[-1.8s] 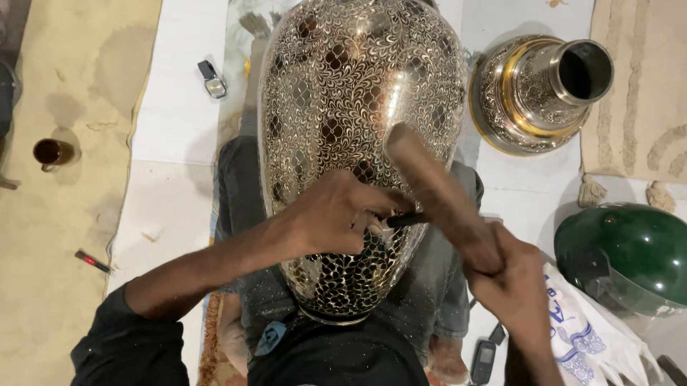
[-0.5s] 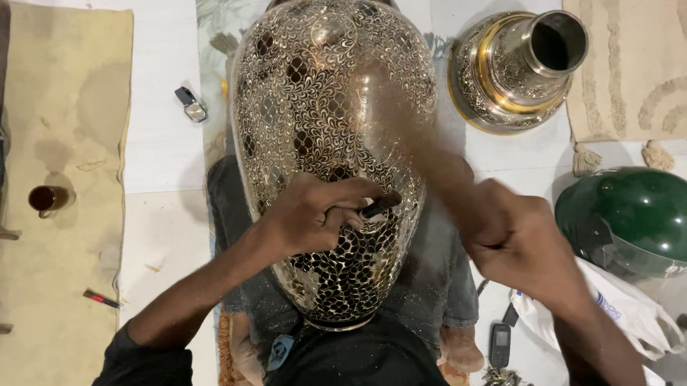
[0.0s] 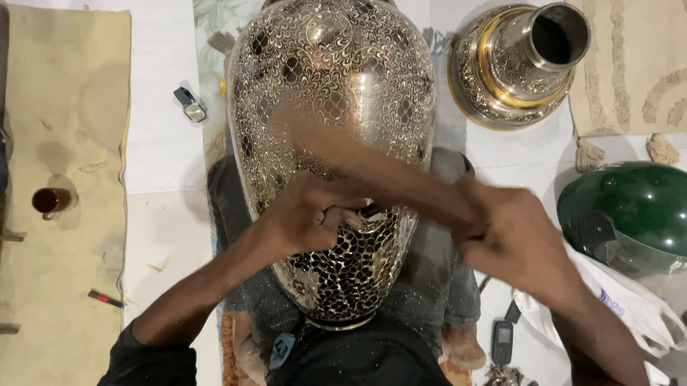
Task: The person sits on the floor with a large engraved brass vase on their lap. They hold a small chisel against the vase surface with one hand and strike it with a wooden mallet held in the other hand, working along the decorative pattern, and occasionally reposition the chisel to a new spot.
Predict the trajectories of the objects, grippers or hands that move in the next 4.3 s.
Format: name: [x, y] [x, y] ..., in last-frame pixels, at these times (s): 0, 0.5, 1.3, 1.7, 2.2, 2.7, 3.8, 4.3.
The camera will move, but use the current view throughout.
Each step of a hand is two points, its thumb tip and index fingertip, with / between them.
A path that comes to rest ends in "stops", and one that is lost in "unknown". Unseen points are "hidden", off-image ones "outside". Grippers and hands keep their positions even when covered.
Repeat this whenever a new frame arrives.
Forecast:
wooden mallet stick: [376, 174] [380, 169] [482, 175] [443, 185] [424, 186] [482, 158] [523, 174] [453, 183]
small metal chisel: [370, 211] [373, 211] [371, 181] [391, 212] [385, 206] [388, 204] [394, 208] [395, 211]
left hand: [332, 222]/[373, 200] [336, 219]/[373, 201] [344, 195]/[375, 166] [342, 208]/[394, 199] [344, 204]/[393, 195] [340, 204]/[397, 191] [347, 197]/[398, 197] [358, 199]/[403, 199]
right hand: [461, 244]/[456, 208] [450, 236]/[455, 215] [430, 231]/[437, 217] [428, 255]/[442, 240] [461, 257]/[463, 239] [454, 232]/[482, 237] [446, 243]/[455, 247] [447, 258]/[450, 244]

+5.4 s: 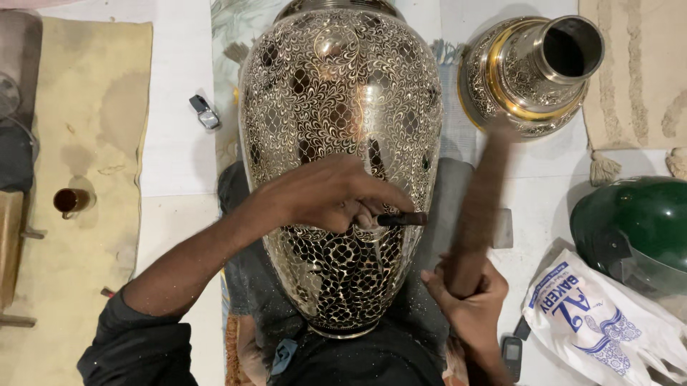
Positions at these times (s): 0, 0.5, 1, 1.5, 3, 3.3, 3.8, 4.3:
wooden mallet stick: [481, 209] [476, 213] [540, 191] [358, 183] [309, 216] [265, 210] [282, 206] [314, 211]
small metal chisel: [399, 220] [326, 156] [206, 237] [323, 236] [330, 244] stops
left hand: [368, 210]/[410, 210] [329, 165]/[334, 160] [229, 228]/[211, 216] [327, 233]/[318, 219] [324, 243]/[328, 228] [324, 243]/[326, 224] [326, 239]/[331, 227] [329, 237]/[332, 230]
right hand: [428, 278]/[442, 267] [432, 278]/[445, 263] [477, 264]/[491, 240] [466, 243]/[449, 213] [434, 219]/[418, 190] [417, 216]/[395, 203] [428, 225]/[409, 205] [442, 217]/[421, 198]

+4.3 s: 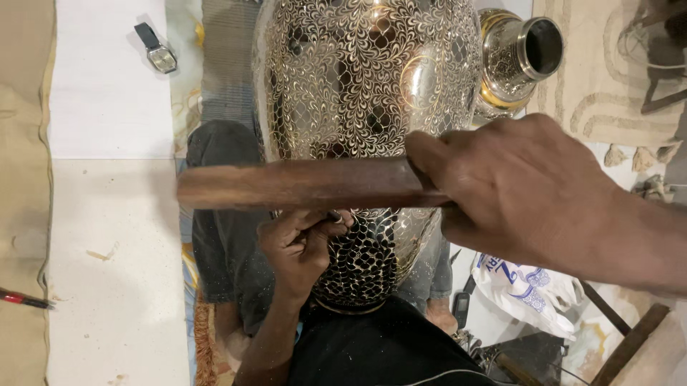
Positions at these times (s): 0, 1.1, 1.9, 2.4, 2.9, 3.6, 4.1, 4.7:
wooden mallet stick: [322, 184] [315, 189] [318, 184] [316, 185] [319, 185] [328, 178] [300, 162] [342, 175]
right hand: [463, 193]/[443, 174] [470, 187]/[454, 173] [467, 191]/[448, 180] [468, 196]/[452, 179] [468, 198]/[455, 186] [478, 205]/[463, 186] [464, 198]/[453, 192] [452, 231]/[434, 202]

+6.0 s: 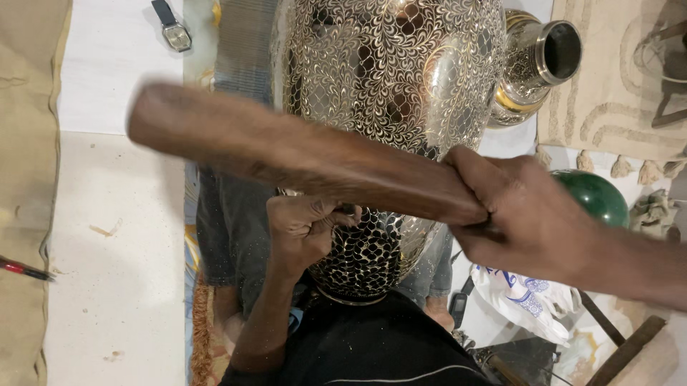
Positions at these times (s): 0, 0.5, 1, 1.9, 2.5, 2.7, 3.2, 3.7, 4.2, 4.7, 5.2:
wooden mallet stick: [311, 158] [344, 179] [336, 160] [324, 177] [315, 163] [313, 163] [344, 155] [308, 130] [296, 117] [334, 156] [331, 134]
small metal chisel: [348, 210] [347, 212] [346, 205] [340, 211] [341, 206] [342, 208] [342, 202] [337, 191] [340, 190] [341, 200] [342, 191]
left hand: [336, 199]/[352, 195] [337, 199]/[350, 187] [335, 196]/[350, 190] [331, 200]/[343, 195] [332, 199]/[344, 190] [332, 196]/[347, 189] [330, 198]/[341, 191] [326, 190]/[339, 180] [330, 190]/[342, 183] [335, 194]/[348, 192] [333, 190]/[347, 180]
right hand: [465, 206]/[445, 179] [477, 218]/[462, 198] [475, 219]/[461, 194] [468, 216]/[453, 193] [467, 210]/[448, 191] [468, 214]/[451, 181] [473, 215]/[464, 187] [463, 182]/[447, 171] [443, 199]/[436, 184] [466, 207]/[453, 188] [454, 191]/[436, 171]

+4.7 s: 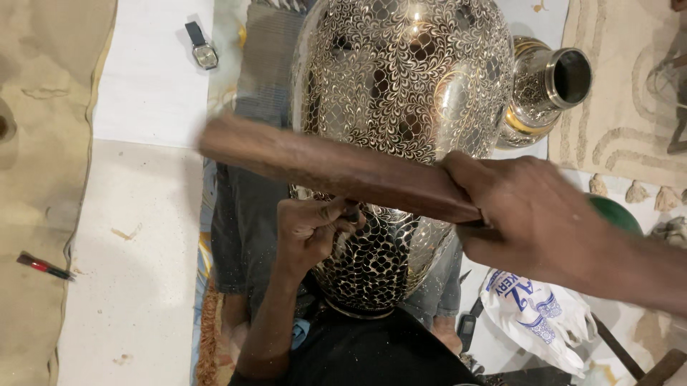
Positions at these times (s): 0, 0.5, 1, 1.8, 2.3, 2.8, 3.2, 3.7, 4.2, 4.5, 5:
wooden mallet stick: [346, 170] [344, 150] [318, 98] [351, 169] [333, 142] [366, 182] [388, 171] [407, 178] [419, 188] [430, 173] [428, 173]
small metal chisel: [351, 213] [352, 205] [354, 198] [353, 206] [360, 203] [365, 213] [374, 207] [384, 208] [390, 205] stops
left hand: [345, 208]/[358, 205] [344, 203]/[358, 194] [346, 199]/[357, 192] [343, 200]/[359, 199] [348, 198]/[364, 196] [347, 210]/[364, 189] [354, 211]/[375, 192] [362, 211]/[380, 211] [358, 215]/[381, 212] [370, 204]/[395, 193] [372, 203]/[401, 188]
right hand: [475, 225]/[462, 206] [462, 208]/[445, 189] [455, 198]/[456, 194] [464, 211]/[455, 198] [476, 217]/[467, 197] [492, 233]/[488, 207] [492, 225]/[486, 214] [495, 237]/[497, 219] [506, 245]/[510, 227] [505, 248]/[505, 222] [500, 246]/[506, 227]

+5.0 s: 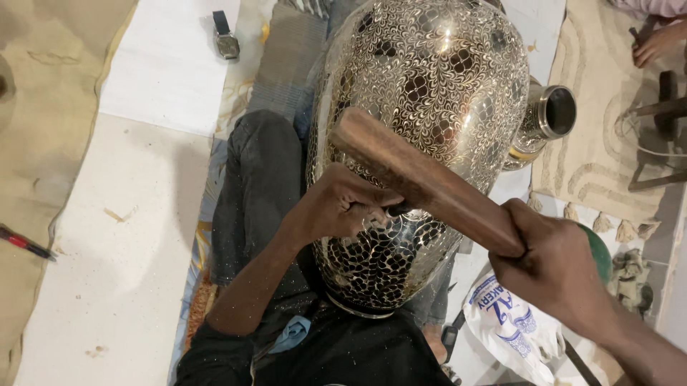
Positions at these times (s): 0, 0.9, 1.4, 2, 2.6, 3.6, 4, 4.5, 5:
wooden mallet stick: [429, 183] [469, 145] [402, 150] [364, 158] [355, 158] [335, 136] [357, 172] [352, 153] [338, 112]
small metal chisel: [398, 208] [378, 181] [361, 193] [362, 191] [363, 195] [362, 191] [362, 202] [363, 197] [366, 192]
left hand: [374, 207]/[407, 194] [373, 195]/[380, 186] [357, 191]/[364, 179] [352, 189]/[363, 176] [351, 190]/[367, 177] [350, 194]/[368, 183] [353, 191]/[367, 182] stops
right hand: [493, 258]/[500, 240] [447, 252]/[457, 231] [457, 240]/[458, 196] [485, 201]/[471, 182] [486, 204]/[471, 187] [477, 206]/[468, 189] [491, 215]/[483, 193] [480, 203]/[465, 192] [469, 202]/[467, 194]

